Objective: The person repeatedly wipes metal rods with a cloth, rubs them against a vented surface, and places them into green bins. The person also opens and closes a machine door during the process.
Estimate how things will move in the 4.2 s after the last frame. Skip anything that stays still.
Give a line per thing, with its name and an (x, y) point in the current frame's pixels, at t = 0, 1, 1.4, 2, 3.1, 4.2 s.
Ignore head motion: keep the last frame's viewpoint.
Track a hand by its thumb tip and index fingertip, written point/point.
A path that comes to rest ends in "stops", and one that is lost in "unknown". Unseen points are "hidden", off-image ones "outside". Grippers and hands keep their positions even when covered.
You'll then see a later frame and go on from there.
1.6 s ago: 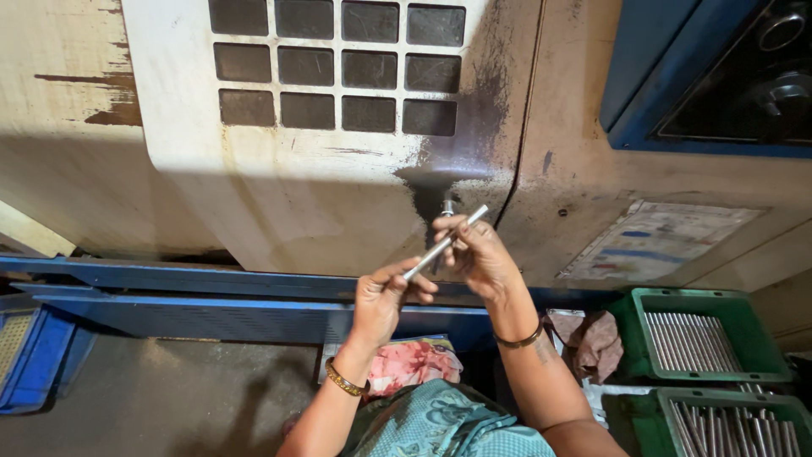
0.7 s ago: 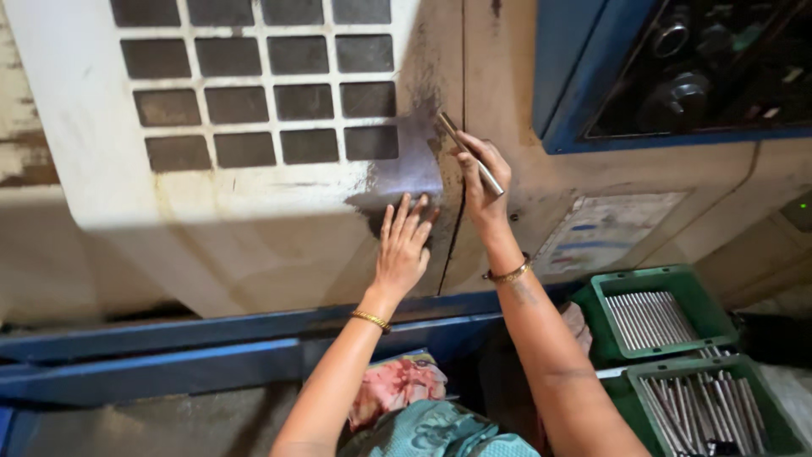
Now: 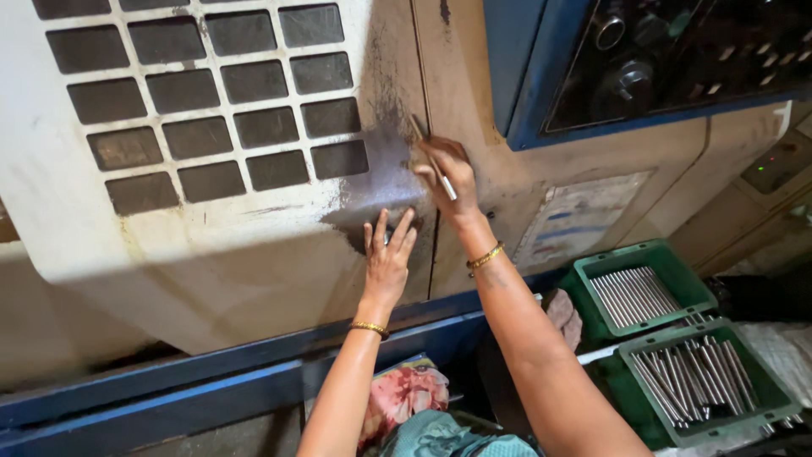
white sliding machine door with grid window: (247, 199) (138, 216) (86, 225) (23, 238) (28, 215) (33, 215)
steel rod: (434, 159) (441, 156) (438, 157) (424, 160) (269, 162) (273, 164)
left hand: (398, 250)/(415, 228) (305, 267)/(334, 235) (263, 277)/(292, 240) (230, 267)/(236, 246) (226, 158)/(196, 120) (224, 158)/(196, 120)
right hand: (410, 168)/(423, 143) (422, 161)/(429, 139) (416, 163)/(426, 140) (411, 154)/(407, 144) (249, 146)/(237, 141) (256, 138)/(253, 160)

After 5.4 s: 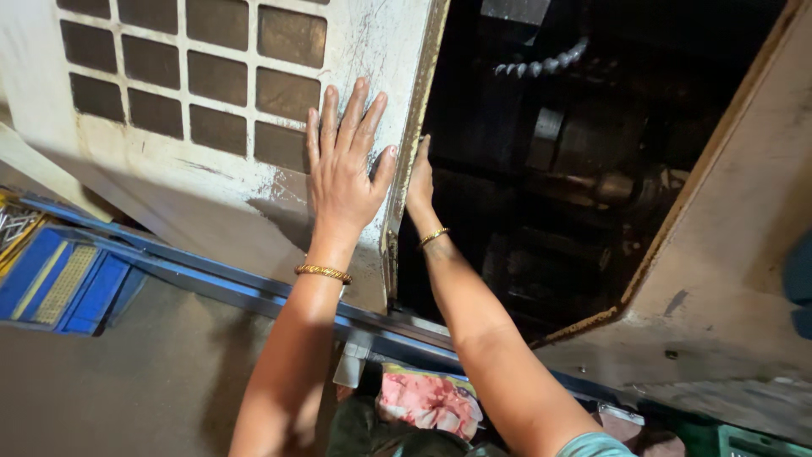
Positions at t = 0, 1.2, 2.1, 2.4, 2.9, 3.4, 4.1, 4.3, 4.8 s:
white sliding machine door with grid window: (187, 150) (157, 156) (229, 175) (233, 179) (272, 196) (380, 222) (395, 247) stops
steel rod: hidden hidden outside outside (784, 424) (649, 430) (517, 406) (500, 424) outside
left hand: (392, 148)/(383, 94) (381, 146)/(378, 99) (338, 287)/(308, 252) (346, 282)/(316, 262) (426, 316)/(401, 294) (510, 362)/(486, 319) (466, 433)/(463, 385) (482, 436)/(483, 396) outside
right hand: (393, 144)/(435, 122) (370, 166)/(387, 151) outside outside (737, 424)/(792, 379) (644, 455)/(643, 410) (514, 412)/(522, 383) (495, 434)/(502, 394) outside

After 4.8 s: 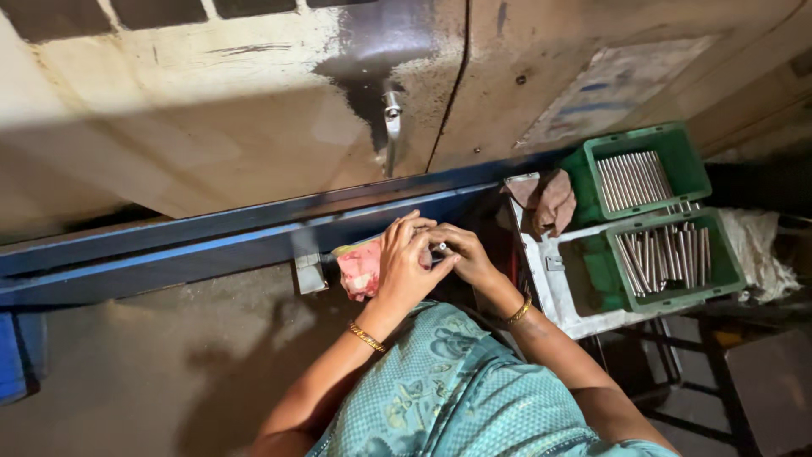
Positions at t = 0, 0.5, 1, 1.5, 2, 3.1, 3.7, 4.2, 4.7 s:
steel rod: (441, 250) (458, 248) (505, 232) (553, 268) (549, 244) (536, 229) (536, 230) (552, 219) (554, 222)
small flat metal gauge: (554, 264) (554, 264) (554, 264) hidden hidden (509, 230) (522, 232) (511, 220) (522, 222)
left hand: (455, 258)/(439, 239) (457, 242)/(454, 238) (494, 252)/(500, 219) (552, 279)/(558, 265) (543, 259)/(545, 249) (522, 200)/(526, 216) (532, 199)/(535, 216) (521, 191)/(524, 207) (536, 193)/(538, 209)
right hand: (433, 248)/(425, 236) (447, 247)/(441, 238) (497, 237)/(493, 223) (546, 259)/(558, 259) (553, 249)/(561, 246) (544, 233)/(537, 232) (542, 232)/(541, 242) (558, 226)/(555, 215) (557, 231)/(558, 222)

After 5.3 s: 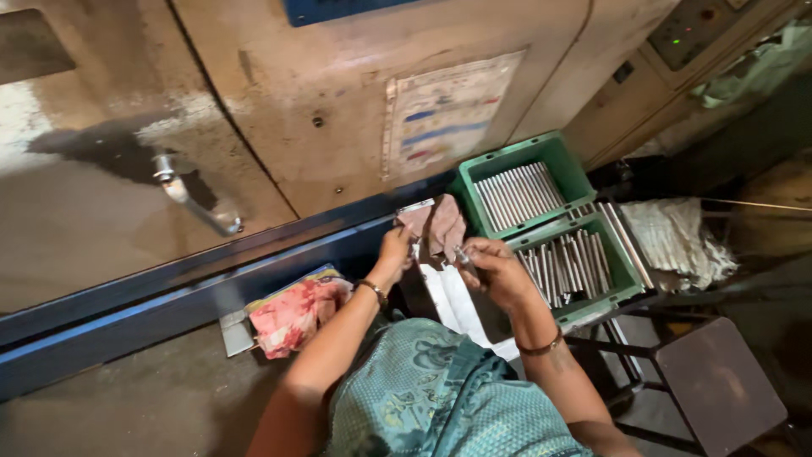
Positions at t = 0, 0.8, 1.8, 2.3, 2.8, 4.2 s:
steel rod: (464, 259) (524, 217) hidden hidden hidden hidden
pinkish-brown wiping cloth: (434, 225) (434, 225) (434, 225) (434, 225) (427, 222) (280, 325)
small flat metal gauge: (414, 250) hidden (451, 293) stops
left hand: (417, 216)/(423, 234) (465, 250)/(465, 252) (493, 248)/(497, 210) (458, 254)/(464, 237) (393, 279)/(397, 265) (193, 355)/(223, 312)
right hand: (470, 252)/(462, 260) (516, 205)/(512, 195) (544, 170)/(536, 159) (471, 181)/(461, 160) (427, 226)/(430, 201) (189, 404)/(173, 344)

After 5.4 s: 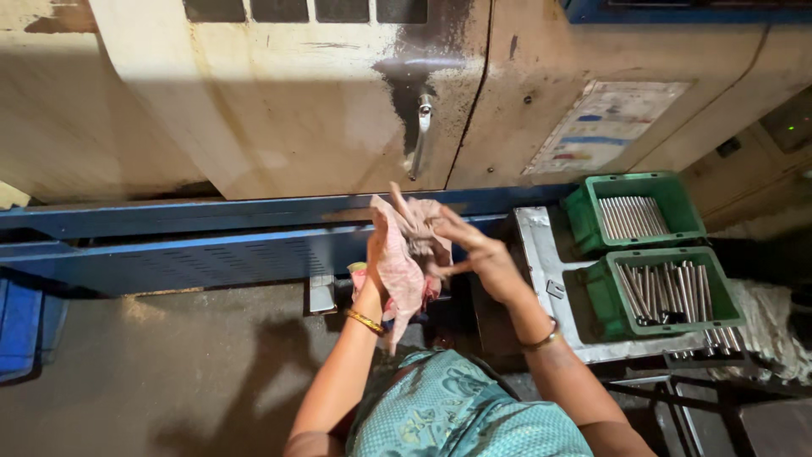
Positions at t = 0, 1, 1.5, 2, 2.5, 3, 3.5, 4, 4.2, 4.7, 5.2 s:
pinkish-brown wiping cloth: (406, 251) (441, 256) (447, 214) (427, 242) (469, 237) (485, 233) (538, 225) (621, 245) (628, 243) (619, 215) (612, 241)
left hand: (382, 205)/(416, 195) (445, 254)/(441, 233) (474, 239)/(465, 208) (433, 204)/(443, 203) (457, 197)/(464, 175) (483, 203)/(493, 196) (555, 198)/(554, 194) (591, 206)/(585, 195) (589, 200)/(591, 209) (617, 200)/(624, 219) (623, 209)/(637, 225)
right hand: (468, 251)/(440, 227) (458, 249)/(461, 203) (454, 255)/(447, 232) (454, 264)/(439, 248) (442, 235)/(458, 198) (476, 214)/(501, 181) (617, 216)/(602, 198) (689, 207)/(672, 205) (728, 226)/(685, 212) (635, 223)/(641, 205) (713, 308)/(717, 306)

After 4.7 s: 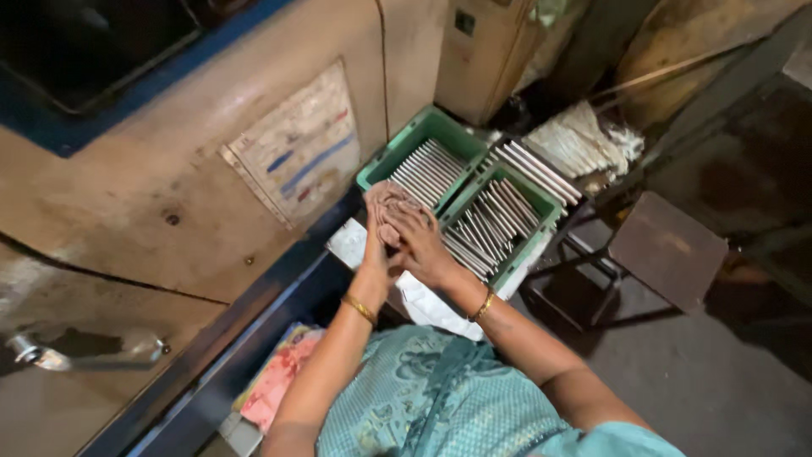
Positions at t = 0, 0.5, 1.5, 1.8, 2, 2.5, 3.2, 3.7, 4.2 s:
steel rod: hidden hidden (366, 214) (311, 243) (332, 271) (325, 240) (336, 241) (390, 226) (388, 226)
pinkish-brown wiping cloth: (391, 213) (408, 232) (390, 255) (347, 270) (304, 274) (337, 262) (346, 274) (374, 275) (393, 250)
left hand: (374, 208)/(398, 213) (386, 213)/(412, 211) (373, 221)/(382, 225) (339, 234)/(345, 249) (284, 242)/(294, 247) (308, 242)/(320, 232) (356, 249)/(355, 256) (387, 258)/(377, 255) (352, 224)/(388, 214)
right hand: (395, 240)/(390, 212) (524, 226)/(525, 220) (397, 233)/(392, 220) (365, 261)/(359, 251) (360, 278)/(361, 269) (365, 240)/(356, 248) (373, 241)/(358, 221) (396, 201)/(386, 206) (412, 183)/(402, 176)

